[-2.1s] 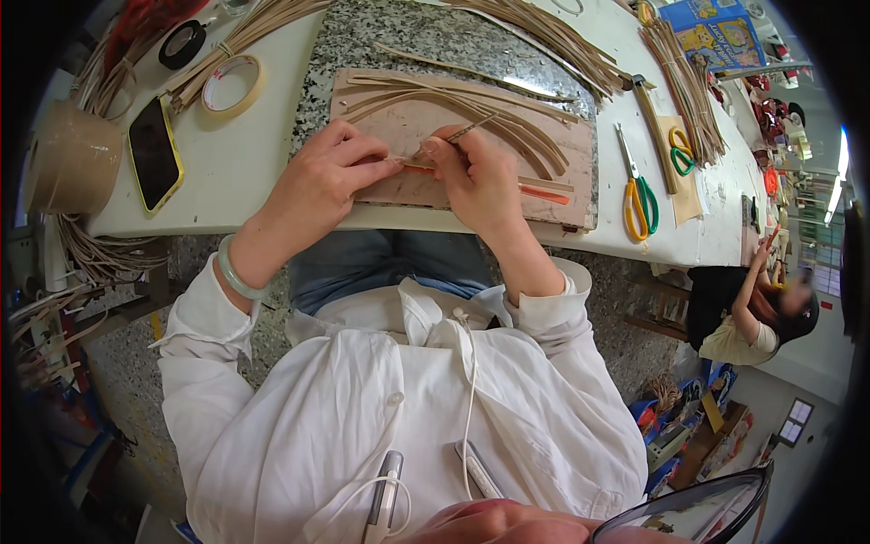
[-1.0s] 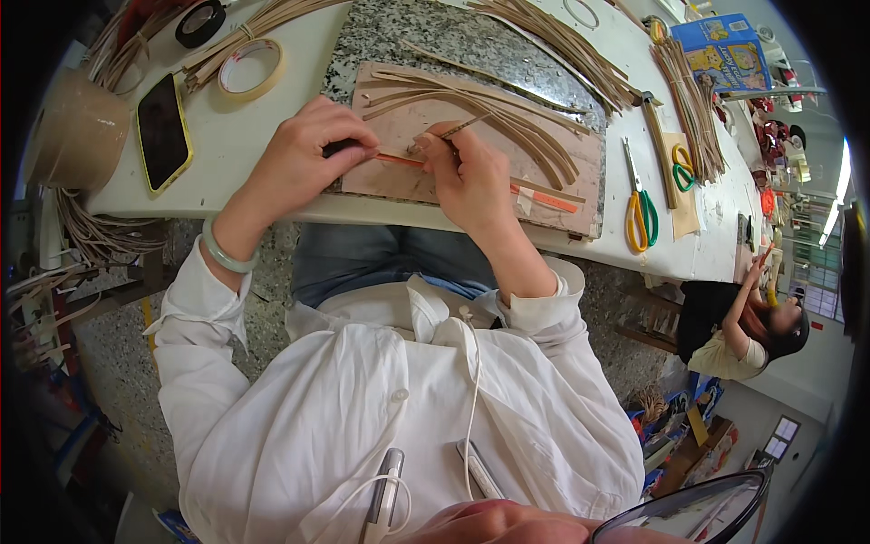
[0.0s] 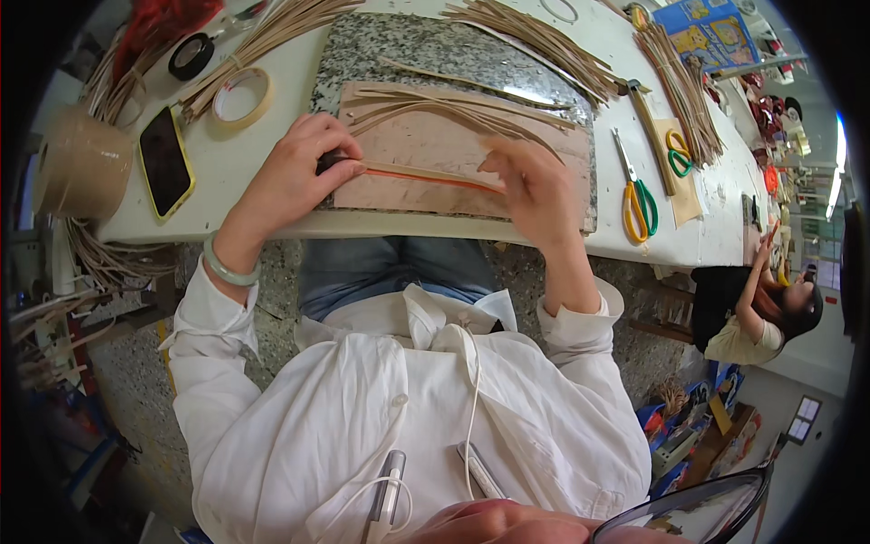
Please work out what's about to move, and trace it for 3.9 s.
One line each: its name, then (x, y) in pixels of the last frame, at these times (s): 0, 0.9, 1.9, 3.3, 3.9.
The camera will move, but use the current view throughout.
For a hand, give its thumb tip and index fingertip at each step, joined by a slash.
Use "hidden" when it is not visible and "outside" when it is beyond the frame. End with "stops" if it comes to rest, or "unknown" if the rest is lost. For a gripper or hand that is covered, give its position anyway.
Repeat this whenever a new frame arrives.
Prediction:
thin metal awl: hidden hidden (607, 228) (563, 178) (539, 163)
tan leather strip: (438, 174) (540, 37) hidden hidden hidden
tan leather strip: hidden hidden (504, 114) (484, 183) (475, 178)
left hand: (354, 170)/(351, 154) (487, 137)/(495, 125) (507, 113)/(521, 107) (455, 198)/(488, 178) (450, 200)/(480, 178)
right hand: (490, 167)/(488, 157) (549, 36)/(556, 34) (589, 200)/(591, 199) (543, 180)/(545, 175) (516, 166)/(512, 164)

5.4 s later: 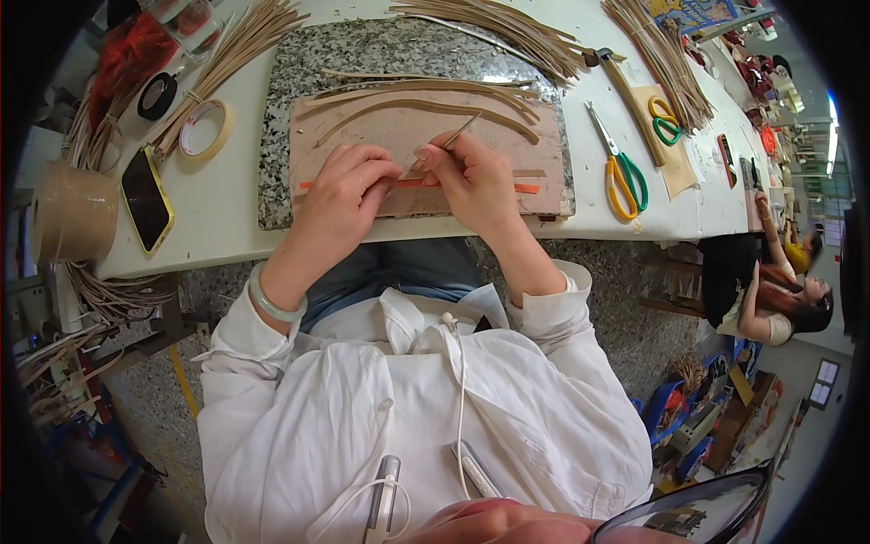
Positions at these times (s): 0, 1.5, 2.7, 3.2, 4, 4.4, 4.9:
thin metal awl: (449, 140) (408, 138) (388, 138) (366, 142) hidden hidden (618, 144)
tan leather strip: (411, 174) (392, 177) (370, 177) (369, 179) (462, 53) (498, 14) hidden
tan leather strip: (424, 105) (424, 105) (424, 105) (424, 105) (424, 105) (429, 104) (454, 157)
left hand: (386, 187)/(394, 171) (333, 189)/(341, 175) (315, 187)/(321, 174) (315, 189)/(322, 172) (309, 172)/(303, 163) (433, 119)/(439, 100) (457, 164)/(470, 152)
right hand: (423, 151)/(425, 153) (382, 151)/(383, 152) (362, 154)/(362, 153) (342, 158)/(343, 156) (416, 183)/(415, 168) (490, 1)/outside (595, 122)/(596, 115)

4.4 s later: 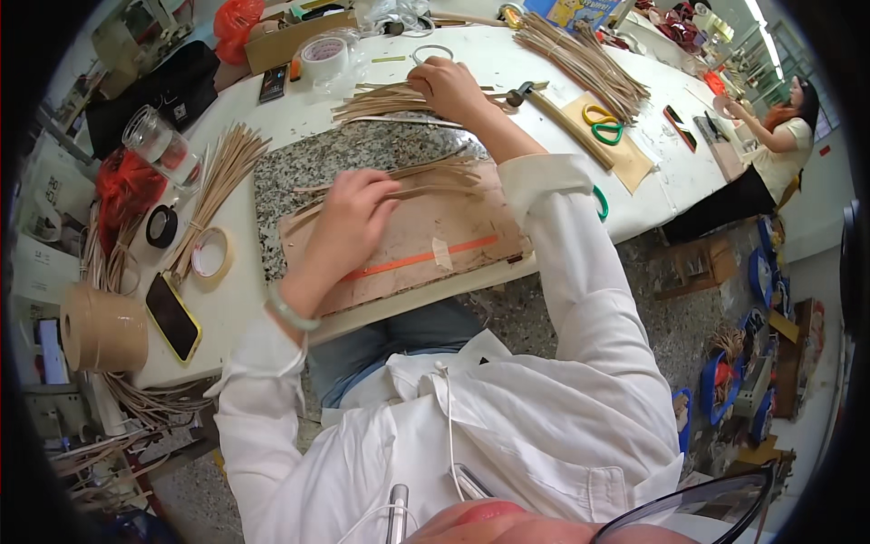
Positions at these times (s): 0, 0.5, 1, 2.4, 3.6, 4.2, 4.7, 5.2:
thin metal awl: hidden (552, 170) (544, 208) (457, 222) (432, 225) (418, 223) (398, 230) (389, 236)
tan leather strip: (387, 194) (421, 233) (415, 251) (400, 263) (392, 262) (391, 264) (384, 264) (378, 265)
left hand: (392, 208)/(392, 190) (422, 239)/(429, 226) (417, 256)/(425, 245) (396, 280)/(417, 255) (358, 283)/(370, 267) (358, 284)/(370, 265) (358, 275)/(347, 238) (343, 274)/(339, 229)
right hand: (411, 83)/(411, 77) (526, 160)/(525, 153) (518, 201)/(508, 188) (441, 232)/(441, 228) (415, 237)/(416, 237) (400, 238)/(402, 237) (378, 246)/(381, 244) (373, 247)/(376, 245)

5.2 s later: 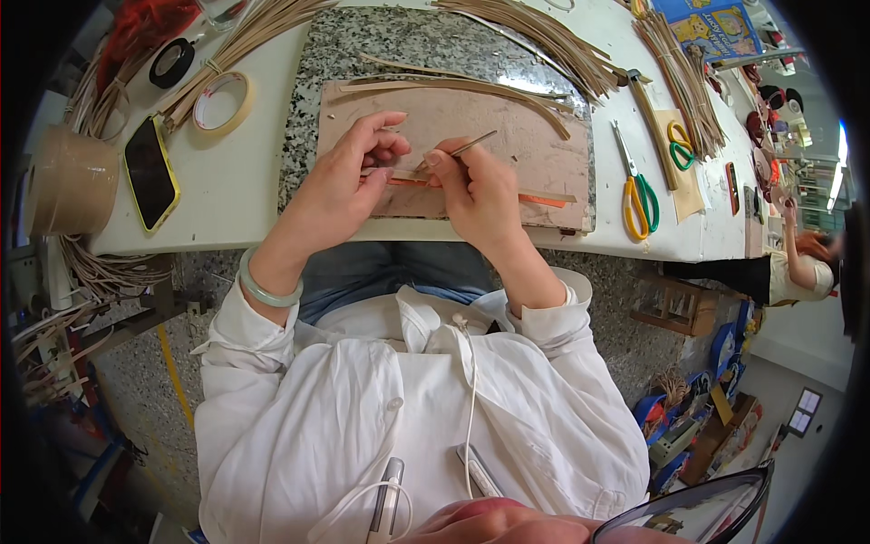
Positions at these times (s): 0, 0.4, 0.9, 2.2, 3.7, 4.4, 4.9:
thin metal awl: (455, 151) (444, 148) (438, 142) (547, 159) hidden hidden (573, 185)
tan leather strip: (421, 177) (414, 175) (406, 175) (459, 180) hidden hidden hidden
tan leather strip: hidden hidden hidden hidden (470, 85) (477, 134) (481, 170)
left hand: (382, 173)/(399, 120) (383, 175)/(399, 118) (371, 167)/(392, 103) (397, 181)/(414, 161) (477, 129)/(490, 89) (599, 535)/outside (483, 185)/(501, 172)
right hand: (433, 155)/(435, 155) (418, 154)/(421, 153) (412, 152)/(415, 152) (526, 156)/(514, 155) (551, 106)/(546, 101) (528, 87)/(527, 83) (545, 171)/(546, 161)

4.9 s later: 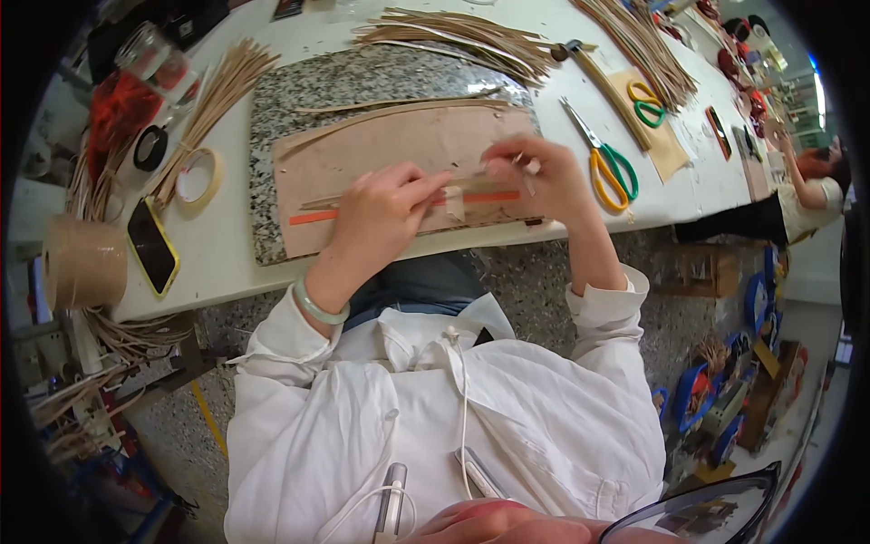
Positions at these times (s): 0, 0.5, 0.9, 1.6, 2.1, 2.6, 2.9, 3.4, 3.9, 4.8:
thin metal awl: (525, 173) (601, 183) (555, 198) (518, 173) (511, 171) (474, 164) (462, 167) (448, 165) (427, 167) (398, 165)
tan leather strip: (428, 184) (419, 194) (421, 194) (422, 196) (418, 198) (410, 196) (406, 197) (399, 198) (388, 198) (373, 201)
left hand: (432, 197)/(446, 181) (414, 205)/(421, 193) (416, 205)/(423, 194) (407, 208)/(420, 196) (400, 214)/(425, 199) (404, 198)/(416, 188) (371, 205)/(381, 193) (371, 208)/(382, 195) (348, 210)/(351, 199) (314, 215)/(315, 206)
right hand: (492, 167)/(492, 157) (573, 160)/(563, 144) (525, 194)/(516, 178) (496, 183)/(496, 180) (482, 184)/(483, 177) (453, 176)/(450, 174) (441, 179)/(441, 177) (425, 177)/(427, 177) (405, 181)/(408, 179) (374, 179)/(378, 180)

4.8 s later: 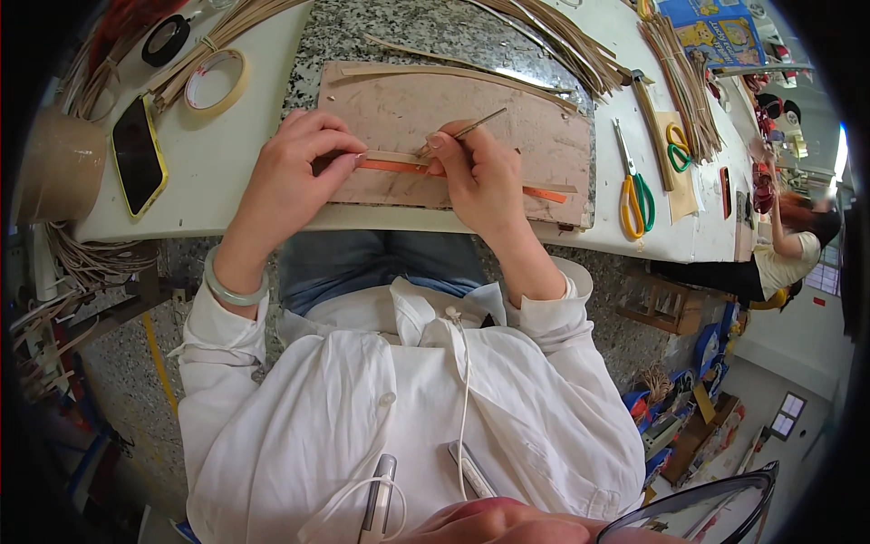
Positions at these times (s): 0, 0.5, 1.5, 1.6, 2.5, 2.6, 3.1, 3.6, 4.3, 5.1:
thin metal awl: (464, 132) (450, 131) (419, 128) (422, 119) (471, 115) (492, 117) (582, 132) (645, 151) (585, 210) (619, 217)
tan leather strip: (426, 160) (421, 160) (406, 158) (405, 159) (426, 159) (433, 156) (535, 23) hidden hidden hidden
tan leather strip: hidden hidden hidden hidden hidden hidden (463, 63) (471, 81) (471, 168) (464, 170)
right hand: (435, 138)/(435, 140) (426, 137)/(425, 139) (394, 135)/(395, 136) (393, 132)/(395, 133) (448, 127)/(437, 110) (467, 140)/(457, 121) (545, 33)/(546, 24) (623, 124)/(627, 115) (568, 205)/(564, 194) (589, 197)/(589, 177)

